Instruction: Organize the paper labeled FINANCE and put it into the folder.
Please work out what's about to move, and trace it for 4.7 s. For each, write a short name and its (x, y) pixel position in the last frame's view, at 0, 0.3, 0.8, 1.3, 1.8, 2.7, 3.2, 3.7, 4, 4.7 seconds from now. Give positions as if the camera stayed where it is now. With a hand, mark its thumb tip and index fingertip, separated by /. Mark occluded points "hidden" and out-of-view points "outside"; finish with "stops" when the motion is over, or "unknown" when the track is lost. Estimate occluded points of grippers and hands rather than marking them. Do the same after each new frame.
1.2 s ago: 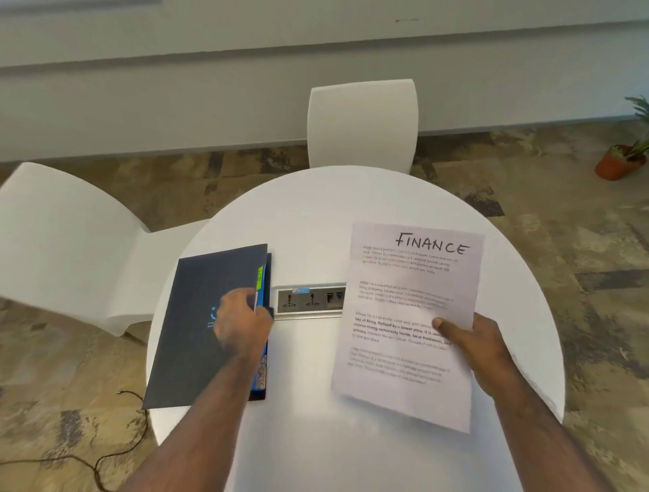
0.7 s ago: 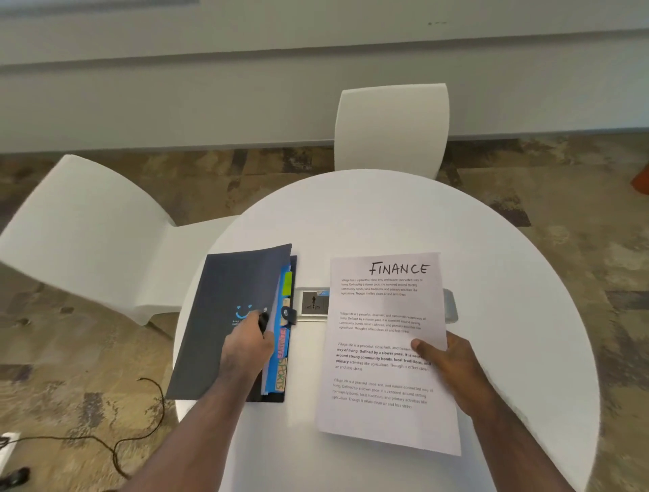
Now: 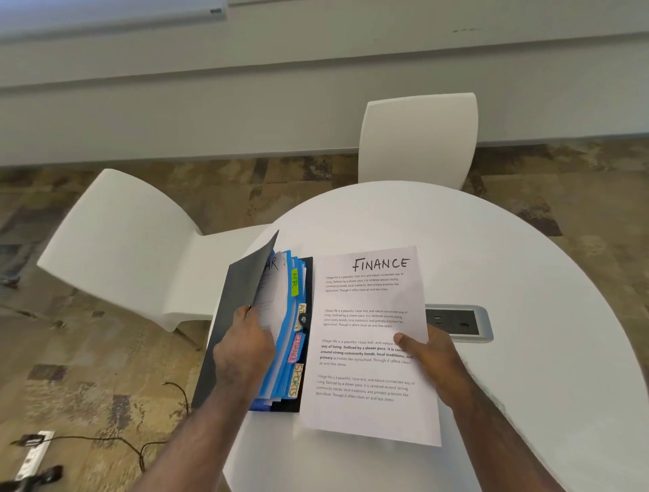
white paper labeled FINANCE: (369, 342) (370, 335) (382, 339) (387, 341) (336, 320) (294, 299) (356, 320) stops
black folder with blue dividers: (253, 327) (251, 323) (256, 321) (256, 324) (253, 319) (271, 320) (307, 325) (324, 323) (329, 326) (350, 322)
left hand: (269, 324)/(254, 309) (287, 343)/(253, 308) (269, 336)/(264, 318) (277, 347)/(254, 315) (262, 339)/(267, 297) (291, 335)/(291, 303) (335, 341)/(332, 304) (353, 339)/(347, 304) (360, 340)/(354, 305) (364, 340)/(374, 315)
right hand: (397, 338)/(395, 324) (398, 332)/(396, 319) (406, 336)/(407, 322) (410, 337)/(411, 323) (368, 315)/(366, 305) (294, 312)/(305, 331) (359, 323)/(360, 315) (376, 323)/(384, 316) (382, 315)/(383, 314) (412, 333)/(400, 327)

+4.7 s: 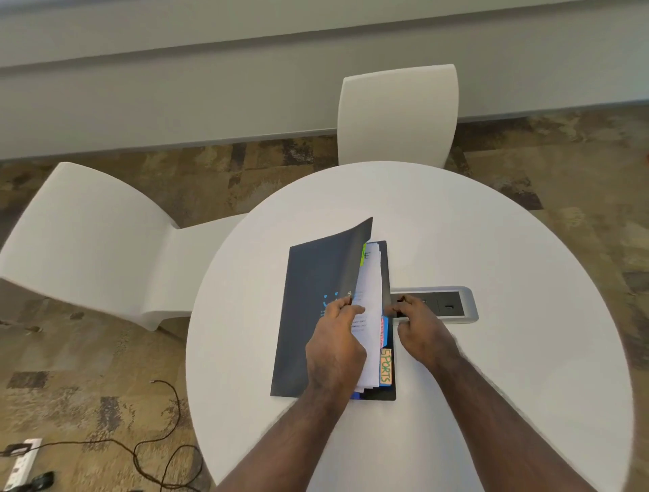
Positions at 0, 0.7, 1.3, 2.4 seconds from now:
black folder with blue dividers: (333, 313) (326, 316) (344, 318) (362, 321)
left hand: (347, 332)/(357, 305) (352, 329)/(351, 309) (394, 338)/(384, 306) (381, 360)/(375, 312)
right hand: (398, 320)/(385, 314) (372, 314)/(374, 305) (396, 310)/(402, 300) (414, 335)/(403, 305)

